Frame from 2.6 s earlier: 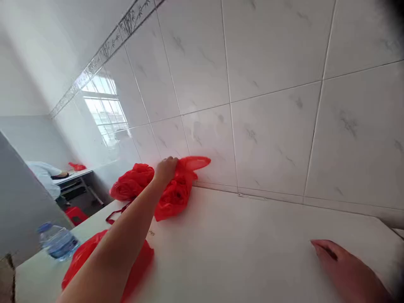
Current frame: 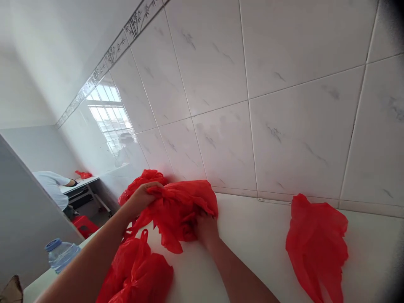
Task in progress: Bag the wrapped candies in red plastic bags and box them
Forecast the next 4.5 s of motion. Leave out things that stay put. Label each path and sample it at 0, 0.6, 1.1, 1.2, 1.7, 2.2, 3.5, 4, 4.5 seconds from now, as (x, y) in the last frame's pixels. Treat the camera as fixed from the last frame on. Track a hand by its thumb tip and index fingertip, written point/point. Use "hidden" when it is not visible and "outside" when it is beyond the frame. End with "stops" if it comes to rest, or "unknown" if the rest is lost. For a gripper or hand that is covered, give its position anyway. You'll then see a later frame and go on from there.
red plastic bag: (317, 244) (317, 244) (317, 244) (317, 244) outside hidden outside outside hidden
large bundle of red plastic bags: (188, 209) (183, 205) (179, 209) stops
small bunch of red plastic bags: (161, 195) (194, 183) (232, 169) (256, 196) (282, 224) (271, 228) stops
right hand: (195, 220)/(192, 212) (192, 217)/(194, 203) (244, 260)/(235, 250) (289, 280)/(272, 255) outside unknown

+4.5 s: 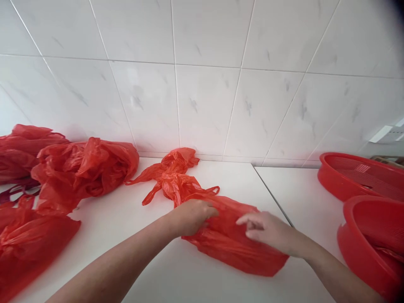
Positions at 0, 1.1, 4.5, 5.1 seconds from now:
red plastic bag: (230, 236) (237, 202) (221, 203) (218, 208)
handful of red wrapped candies: hidden outside (366, 201) (214, 192)
left hand: (210, 221)/(211, 217) (205, 198)/(207, 188) (194, 197)/(187, 181) (193, 199)/(188, 182)
right hand: (256, 245)/(238, 232) (288, 258)/(283, 260) (364, 210)/(356, 199) (220, 201)/(219, 177)

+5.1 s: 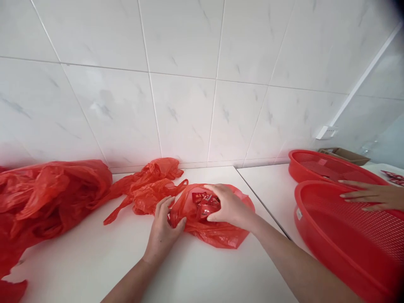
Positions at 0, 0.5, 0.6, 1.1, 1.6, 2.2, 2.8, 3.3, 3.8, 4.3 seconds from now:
red plastic bag: (211, 221) (211, 217) (209, 215) (199, 210) (210, 193) (218, 191) (210, 208) (211, 217) (208, 211) (210, 213)
handful of red wrapped candies: (206, 205) (208, 207) (207, 205) (201, 198) hidden hidden hidden hidden hidden hidden
left hand: (183, 216)/(176, 198) (174, 214)/(176, 199) (170, 214)/(174, 199) (152, 183)/(149, 178) (169, 145)/(168, 133) (152, 177)/(150, 183) (174, 163)/(175, 152) (209, 184)/(209, 172) (191, 174)/(189, 183) (197, 186)/(196, 192)
right hand: (212, 213)/(208, 187) (237, 189)/(233, 193) (232, 190)/(228, 191) (247, 183)/(243, 173) (255, 146)/(255, 152) (238, 128)/(238, 135) (235, 142)/(221, 146) (208, 164)/(207, 178) (210, 182)/(200, 181) (212, 174)/(206, 172)

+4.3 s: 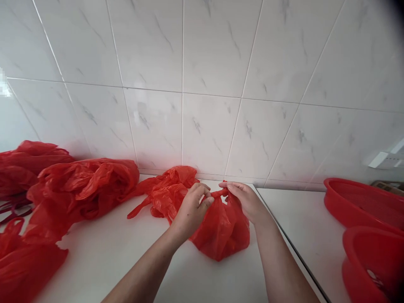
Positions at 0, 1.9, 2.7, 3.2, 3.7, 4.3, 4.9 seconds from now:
red plastic bag: (221, 229) (133, 219) outside stops
red plastic bag: hidden hidden (168, 204) (168, 204) (191, 209) (199, 216) (208, 228)
left hand: (210, 199)/(209, 205) (116, 212)/(125, 216) (80, 260)/(117, 228) unknown
right hand: (227, 189)/(221, 186) (230, 200)/(228, 202) (206, 205)/(206, 204) (179, 230)/(175, 218) (189, 229)/(189, 234) (200, 230)/(198, 218) (218, 211)/(218, 210)

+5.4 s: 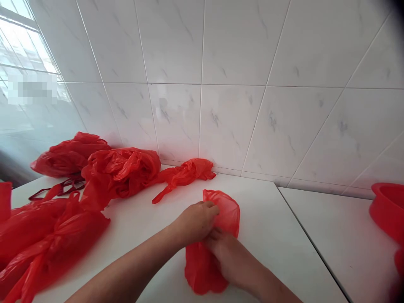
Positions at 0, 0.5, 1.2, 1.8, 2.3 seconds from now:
red plastic bag: (213, 240) (225, 225) (222, 232) (231, 238) (225, 226)
left hand: (209, 222)/(215, 221) (195, 229)/(202, 225) (210, 232)/(215, 228) (217, 225)/(222, 221) (208, 233)/(217, 229)
right hand: (217, 253)/(195, 246) (268, 232)/(241, 217) (246, 226)/(232, 219) (250, 218)/(243, 223) (243, 211)/(236, 209)

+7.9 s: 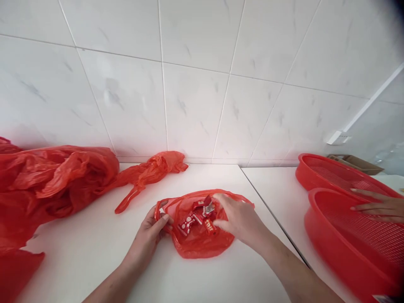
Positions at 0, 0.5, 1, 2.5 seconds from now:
red plastic bag: (201, 226) (204, 223) (192, 177) (199, 216)
few red wrapped candies: (210, 208) (223, 215) hidden hidden
left hand: (169, 214)/(169, 202) (169, 213)/(169, 204) (164, 129)/(166, 128) (191, 181)/(190, 189)
right hand: (223, 215)/(216, 200) (239, 212)/(248, 203) (272, 151)/(272, 158) (216, 177)/(197, 188)

